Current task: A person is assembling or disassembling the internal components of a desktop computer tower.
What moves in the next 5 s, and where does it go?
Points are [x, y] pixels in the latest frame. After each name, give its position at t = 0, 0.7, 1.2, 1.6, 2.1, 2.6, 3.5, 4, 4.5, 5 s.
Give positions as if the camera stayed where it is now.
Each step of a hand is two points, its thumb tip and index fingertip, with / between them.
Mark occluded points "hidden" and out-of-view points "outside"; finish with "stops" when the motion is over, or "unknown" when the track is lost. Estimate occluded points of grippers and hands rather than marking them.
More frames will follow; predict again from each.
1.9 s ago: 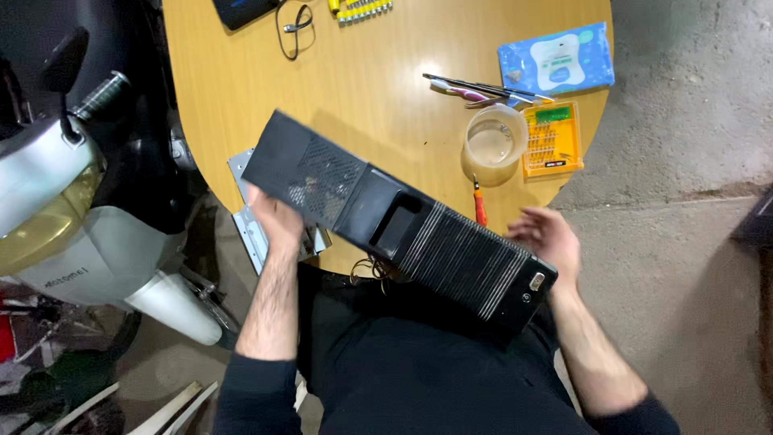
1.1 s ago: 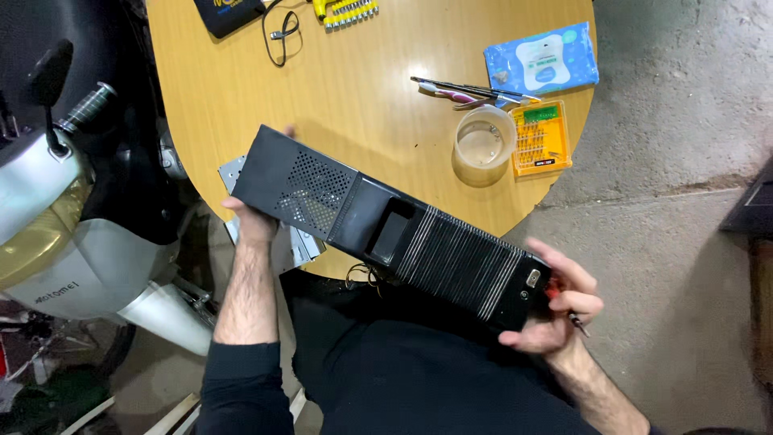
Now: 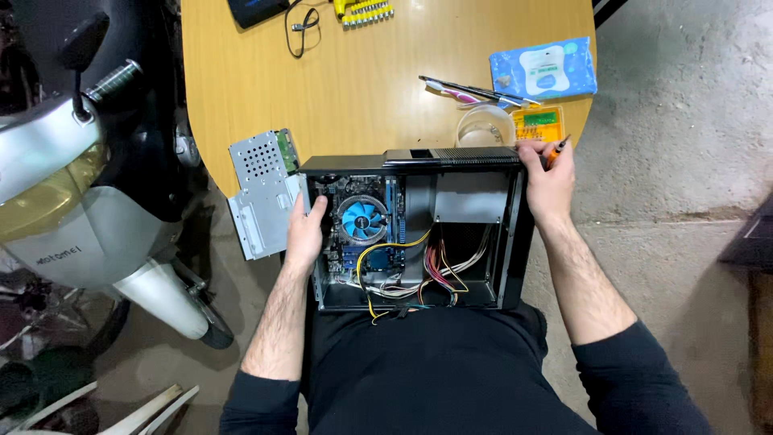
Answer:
black desktop computer case: [414, 232] [419, 228] [414, 221] [415, 215] [411, 207] [406, 196] [405, 170] stops
orange-handled screwdriver: [554, 152] [511, 102] [522, 90] [498, 157] [512, 179] [508, 161] [464, 172] [550, 161] [505, 222] [409, 229]
clear plastic cup: [486, 128] [476, 116] [472, 100] [457, 168] [456, 160] [456, 160] [453, 133] [548, 122] stops
multicolored power wire bundle: [440, 280] [440, 280] [440, 280] [440, 280] [440, 280] [440, 280] [440, 280] [423, 252] [421, 255] [393, 244]
left hand: [327, 193]/[312, 181] [332, 213]/[332, 202] [324, 195]/[330, 195] [324, 191]/[328, 182] [320, 183]/[307, 156] [322, 184]/[307, 155] [396, 225]/[388, 202] [406, 259]/[393, 224] [382, 261]/[383, 238] [340, 245]/[339, 198]
right hand: [523, 146]/[543, 158] [499, 119]/[510, 114] [507, 111]/[518, 104] [479, 172]/[500, 170] [483, 201]/[512, 175] [487, 187]/[510, 166] [454, 167]/[463, 178] [541, 155]/[548, 163] [484, 219]/[498, 228] [395, 250]/[406, 233]

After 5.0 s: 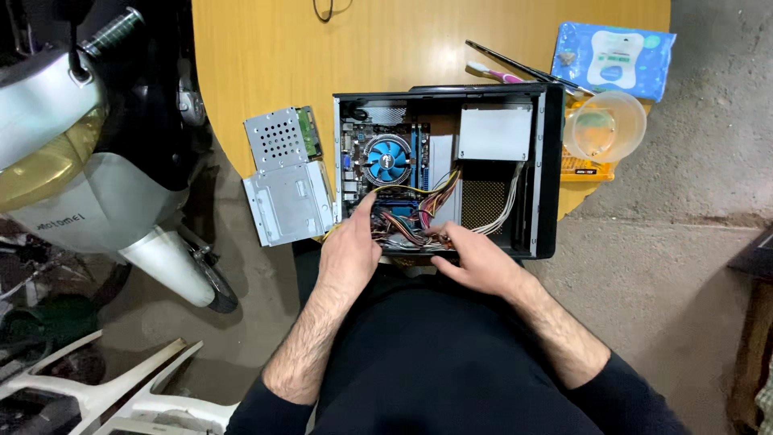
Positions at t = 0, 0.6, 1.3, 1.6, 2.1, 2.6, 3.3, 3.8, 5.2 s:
orange-handled screwdriver: [443, 238] [491, 216] [502, 194] [487, 152] [560, 213] hidden hidden hidden hidden
yellow and black power cable: [389, 187] [389, 187] [389, 187] [389, 187] [389, 187] [389, 187] [392, 187] [405, 175] [424, 241]
multicolored power wire bundle: [413, 234] [418, 244] [440, 237] [439, 244] [442, 250] [440, 250] [432, 256] [429, 257] [422, 258]
left hand: [365, 244]/[369, 195] [390, 258]/[386, 235] [425, 246]/[425, 236] [422, 262]/[426, 232] [419, 271]/[426, 252] [414, 267]/[416, 255] [369, 215]/[368, 195] [401, 194]/[414, 189] [410, 243]/[409, 237]
right hand: [427, 258]/[439, 241] [476, 225]/[481, 229] [495, 202]/[505, 187] [491, 160]/[482, 145] [548, 221]/[559, 208] [581, 213]/[580, 208] [476, 263]/[474, 255] [443, 260]/[441, 250] [438, 252]/[436, 244]

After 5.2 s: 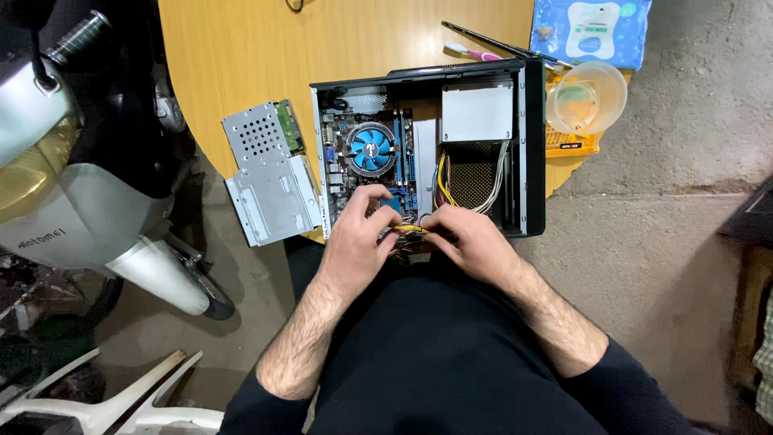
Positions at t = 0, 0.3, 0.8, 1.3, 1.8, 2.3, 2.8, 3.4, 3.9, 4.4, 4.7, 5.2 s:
yellow and black power cable: [413, 228] [490, 183] [494, 189] [461, 179] [456, 175] [441, 178] [384, 167] [389, 194] [409, 180] [418, 185] [413, 184] [411, 186]
multicolored power wire bundle: [412, 245] [433, 230] [419, 199] [456, 222] [424, 182] stops
left hand: [398, 229]/[396, 223] [430, 250]/[421, 211] [409, 203]/[387, 216] [443, 238]/[431, 248] [443, 188]/[441, 186] [441, 187]/[440, 167] [327, 183]/[336, 213] [379, 200]/[337, 164] [392, 206]/[368, 184] [419, 238]/[412, 225] [403, 225]/[391, 205] [404, 222]/[395, 215]
right hand: [427, 237]/[424, 229] [488, 185]/[489, 178] [505, 186]/[498, 171] [477, 191]/[468, 173] [472, 178]/[468, 167] [455, 179]/[441, 172] [466, 194]/[459, 172] [391, 202]/[382, 202] [387, 219]/[386, 173] [421, 216]/[414, 208] [410, 224]/[407, 210] [408, 226]/[402, 214]

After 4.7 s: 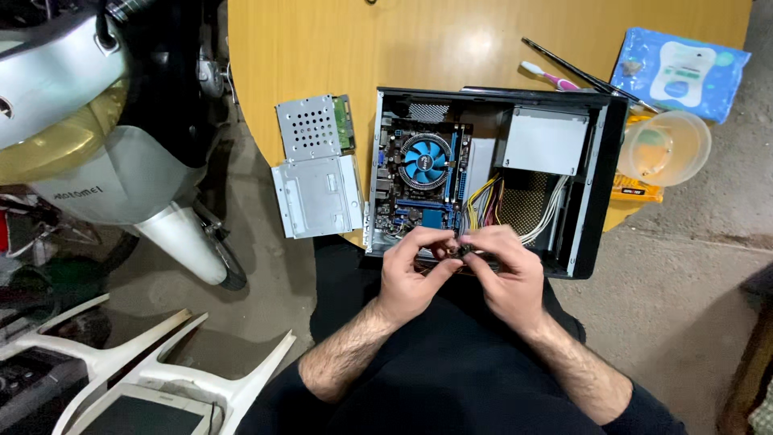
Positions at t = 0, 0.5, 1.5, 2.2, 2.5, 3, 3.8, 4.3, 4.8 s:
multicolored power wire bundle: [490, 215] [490, 215] [490, 215] [490, 215] [490, 215] [490, 215] [468, 260] [481, 280] [481, 280]
left hand: [462, 257]/[452, 234] [466, 256]/[457, 248] [471, 265]/[459, 255] [477, 271]/[465, 261] [478, 270]/[467, 260] [458, 252]/[461, 243] [448, 270]/[446, 262] [453, 272]/[436, 260] [450, 204]/[451, 191]
right hand: [464, 253]/[464, 239] [462, 255]/[458, 242] [466, 261]/[460, 248] [467, 267]/[468, 254] [468, 266]/[468, 254] [458, 256]/[462, 243] [452, 231]/[456, 223] [454, 227]/[457, 216] [460, 177]/[461, 164]

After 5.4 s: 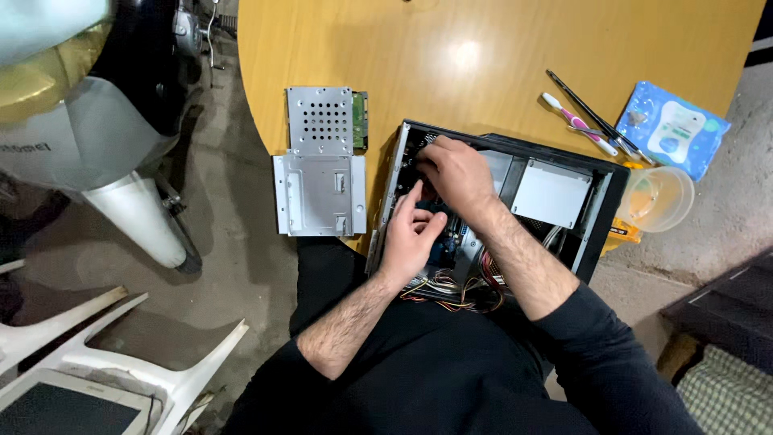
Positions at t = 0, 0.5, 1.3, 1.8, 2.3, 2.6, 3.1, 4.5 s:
yellow and black power cable: [491, 205] [492, 187] [494, 182] [493, 182] [496, 183] [494, 185] [497, 182] hidden
left hand: [443, 216]/[420, 186] [446, 226]/[419, 187] [447, 232]/[421, 189] [448, 234]/[421, 190] [449, 233]/[421, 192] [446, 234]/[421, 193] [448, 233]/[425, 190] [441, 249]/[423, 198]
right hand: [421, 162]/[424, 161] [420, 163]/[423, 162] [428, 164]/[426, 159] [423, 162]/[418, 158] [426, 163]/[421, 160] [425, 164]/[421, 159] [427, 163]/[425, 159] [440, 156]/[433, 159]

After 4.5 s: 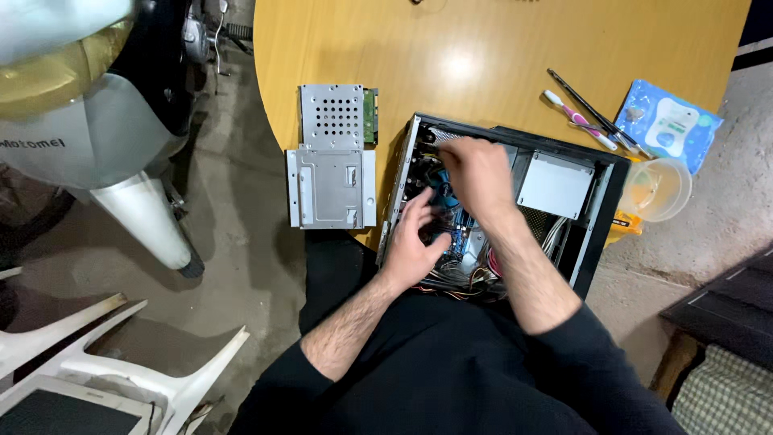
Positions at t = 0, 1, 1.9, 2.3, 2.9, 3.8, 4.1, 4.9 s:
yellow and black power cable: hidden [475, 151] [481, 151] [480, 156] [479, 153] [498, 163] stops
left hand: [447, 239]/[428, 190] [446, 182]/[445, 150] [465, 181]/[459, 145] [471, 185]/[459, 152] [468, 188]/[462, 151] [432, 272]/[440, 251] [419, 267]/[424, 248] [429, 294]/[439, 285]
right hand: [444, 149]/[438, 153] [480, 195]/[491, 170] [485, 200]/[484, 178] [477, 189]/[485, 164] [480, 177]/[489, 156] [501, 281]/[503, 255] [503, 280]/[503, 269] [501, 295]/[496, 289]

